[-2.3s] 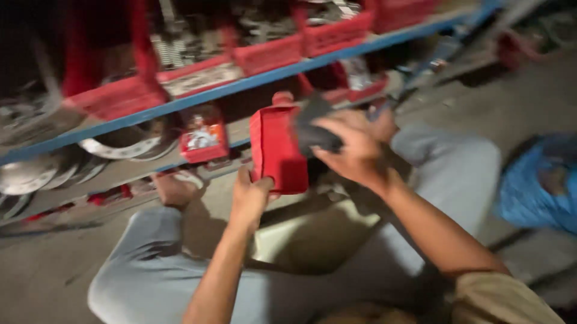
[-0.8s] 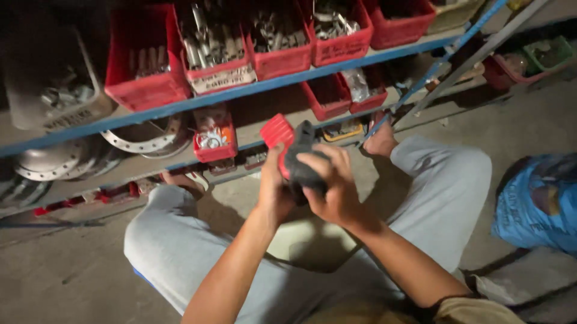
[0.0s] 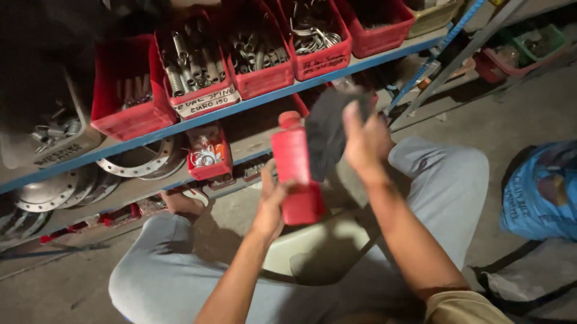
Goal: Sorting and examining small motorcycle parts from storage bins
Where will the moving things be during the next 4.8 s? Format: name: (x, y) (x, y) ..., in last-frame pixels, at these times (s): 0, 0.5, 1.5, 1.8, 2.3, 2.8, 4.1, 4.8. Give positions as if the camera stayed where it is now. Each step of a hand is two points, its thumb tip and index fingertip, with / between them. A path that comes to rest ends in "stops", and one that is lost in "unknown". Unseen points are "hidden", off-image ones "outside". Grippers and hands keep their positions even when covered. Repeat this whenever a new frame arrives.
small empty red plastic bin: (297, 173) (298, 195) (291, 171) (285, 172) (262, 152) (276, 117) (271, 113) (271, 113)
black cloth rag: (330, 131) (333, 139) (315, 132) (327, 125) (304, 176) (304, 193) (309, 187) (311, 174)
left hand: (295, 181)/(278, 158) (268, 202)/(284, 182) (270, 172)/(275, 154) (273, 179)/(269, 160) (247, 153)/(250, 143) (262, 113)/(251, 117) (206, 145)/(202, 151) (233, 139)/(236, 140)
right hand: (345, 108)/(353, 109) (330, 114)/(319, 106) (313, 124)/(308, 115) (348, 103)/(355, 111) (311, 153)/(298, 147) (309, 168)/(311, 170) (319, 153)/(320, 161) (351, 144)/(334, 138)

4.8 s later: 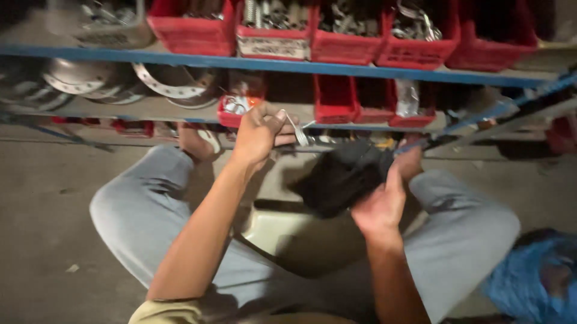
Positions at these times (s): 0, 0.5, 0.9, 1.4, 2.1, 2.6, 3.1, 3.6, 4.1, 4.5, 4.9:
black cloth rag: (343, 178) (320, 176) (314, 194) (319, 192) (334, 183) (328, 196) (328, 200) (321, 220) (329, 205) (322, 195) (357, 167)
silver hooked torsion spring: (298, 131) (317, 146) (301, 162) (311, 167) (326, 156) (316, 183) (318, 186) (303, 204) (305, 169) (309, 173) (336, 178)
left hand: (282, 112)/(284, 114) (297, 126)/(298, 129) (309, 164)/(311, 165) (305, 150)/(307, 153) (313, 154)/(317, 164) (320, 156)/(325, 163) (313, 161)/(317, 169) (325, 186)/(329, 191) (291, 145)/(302, 155) (314, 161)/(313, 170) (354, 197)/(364, 164)
right hand: (398, 166)/(382, 152) (324, 177)/(323, 165) (312, 173)/(314, 174) (303, 195)/(309, 181) (326, 179)/(334, 156) (315, 200)/(317, 191) (315, 204)/(328, 184) (308, 216)/(326, 186) (387, 166)/(356, 154) (318, 179)/(321, 176) (349, 169)/(345, 186)

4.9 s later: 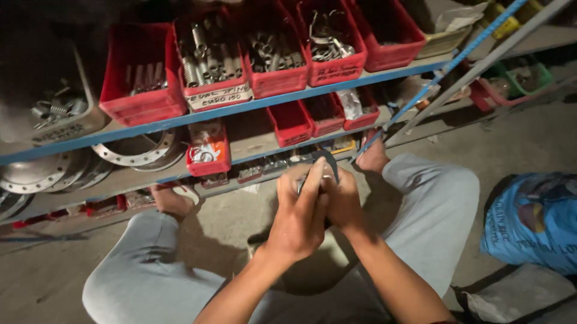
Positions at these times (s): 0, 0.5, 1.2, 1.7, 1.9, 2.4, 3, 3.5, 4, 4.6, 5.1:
black cloth rag: (325, 167) (346, 183) (324, 226) (335, 195) (326, 197) (302, 154) (306, 168) (308, 168) (308, 169) (300, 161) (311, 169)
silver hooked torsion spring: (307, 179) (305, 178) (265, 155) (306, 158) (307, 160) (303, 122) (297, 116) stops
metal torsion spring: hidden hidden hidden hidden hidden hidden hidden hidden hidden (244, 146) (296, 150)
left hand: (327, 191)/(323, 160) (302, 182)/(304, 160) (273, 160)/(265, 144) (299, 165)/(308, 166) (299, 168)/(309, 173) (223, 152)/(214, 150) (206, 144)/(208, 149) (208, 146)/(205, 144) (209, 144)/(209, 152) (235, 129)/(239, 141) (283, 145)/(288, 153)
right hand: (319, 171)/(320, 186) (377, 140)/(371, 128) (318, 196)/(324, 195) (327, 178)/(326, 171) (312, 168)/(314, 179) (306, 120)/(309, 129) (310, 127)/(308, 141) (316, 128)/(313, 137) (317, 130)/(312, 137) (317, 130)/(306, 129) (317, 166)/(317, 157)

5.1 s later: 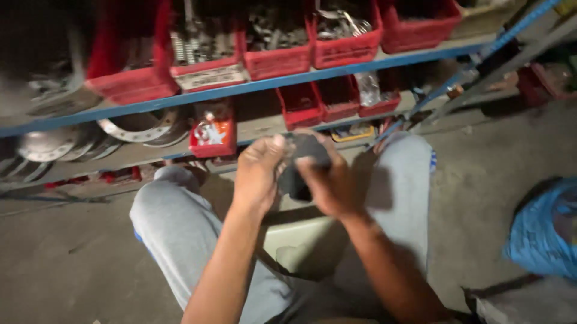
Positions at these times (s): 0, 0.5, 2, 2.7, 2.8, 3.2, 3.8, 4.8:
black cloth rag: (303, 167) (311, 184) (319, 208) (328, 181) (329, 182) (336, 174) (318, 170) (307, 182)
metal torsion spring: (288, 144) (303, 152) (318, 173) (322, 144) (323, 159) (311, 164) (289, 116) hidden
left hand: (274, 138)/(279, 147) (310, 159)/(305, 167) (323, 180)/(319, 168) (313, 166)/(307, 142) (326, 173)/(323, 149) (315, 168)/(323, 147) (294, 118)/(288, 117) (195, 126)/(195, 130)
right hand: (311, 163)/(310, 154) (315, 155)/(314, 153) (342, 196)/(337, 178) (342, 175)/(347, 168) (325, 162)/(335, 164) (341, 149)/(344, 156) (341, 150)/(336, 159) (322, 161)/(318, 161)

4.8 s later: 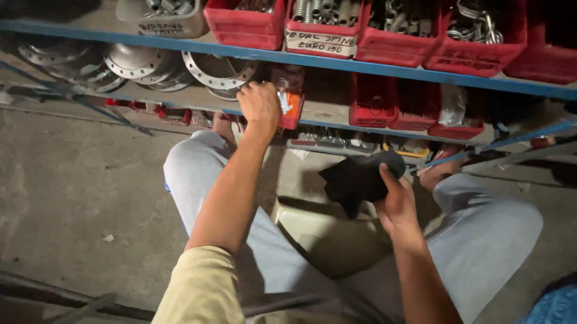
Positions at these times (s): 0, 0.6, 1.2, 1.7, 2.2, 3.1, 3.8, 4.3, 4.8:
black cloth rag: (359, 180) (358, 181) (358, 179) (391, 132) (381, 143) (379, 163) (385, 172) (374, 184) (393, 171)
silver hooked torsion spring: hidden hidden hidden (352, 121) (370, 112) (410, 125) (396, 148) (398, 149) (401, 150)
left hand: (265, 89)/(263, 93) (269, 94)/(267, 97) (294, 94)/(293, 90) (348, 112)/(350, 102) (363, 105)/(365, 99) (396, 125)/(396, 134) (390, 149)/(422, 126) (380, 148)/(404, 153) (390, 150)/(396, 149)
right hand: (384, 164)/(377, 163) (380, 161)/(376, 164) (387, 159)/(379, 160) (407, 131)/(411, 110) (397, 152)/(386, 148) (405, 151)/(394, 141) (380, 163)/(385, 163) (384, 171)/(381, 165) (387, 158)/(392, 157)

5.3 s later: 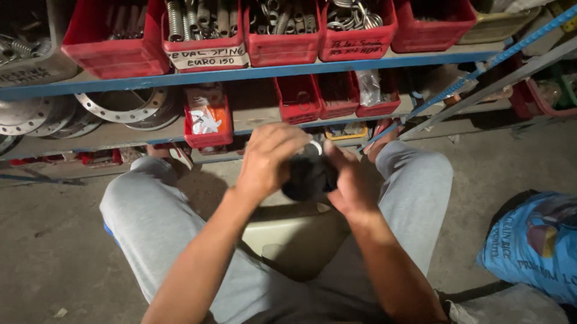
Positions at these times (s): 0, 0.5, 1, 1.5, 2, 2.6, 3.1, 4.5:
black cloth rag: (308, 176) (304, 188) (303, 168) (311, 175) (304, 182) (299, 171) (311, 167) (319, 169)
silver hooked torsion spring: (315, 147) (299, 155) (304, 147) (310, 147) (306, 141) (294, 143) (306, 150) (288, 104)
left hand: (294, 141)/(311, 140) (300, 160)/(299, 154) (294, 151)/(295, 147) (297, 156)/(306, 149) (302, 155)/(308, 149) (278, 152)/(289, 152) (290, 161)/(295, 160) (287, 107)/(289, 106)
right hand: (328, 141)/(316, 141) (307, 162)/(302, 165) (306, 148)/(308, 159) (327, 145)/(321, 152) (314, 157)/(305, 164) (294, 155)/(304, 148) (320, 147)/(314, 128) (334, 142)/(330, 138)

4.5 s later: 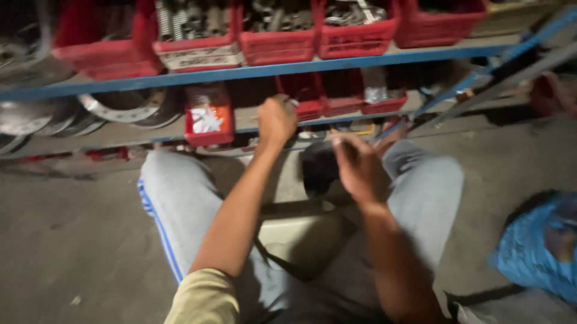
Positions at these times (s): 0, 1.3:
black cloth rag: (319, 167) (291, 158)
left hand: (289, 105)/(291, 104) (218, 107)/(214, 105)
right hand: (334, 141)/(331, 136) (305, 178)/(302, 142)

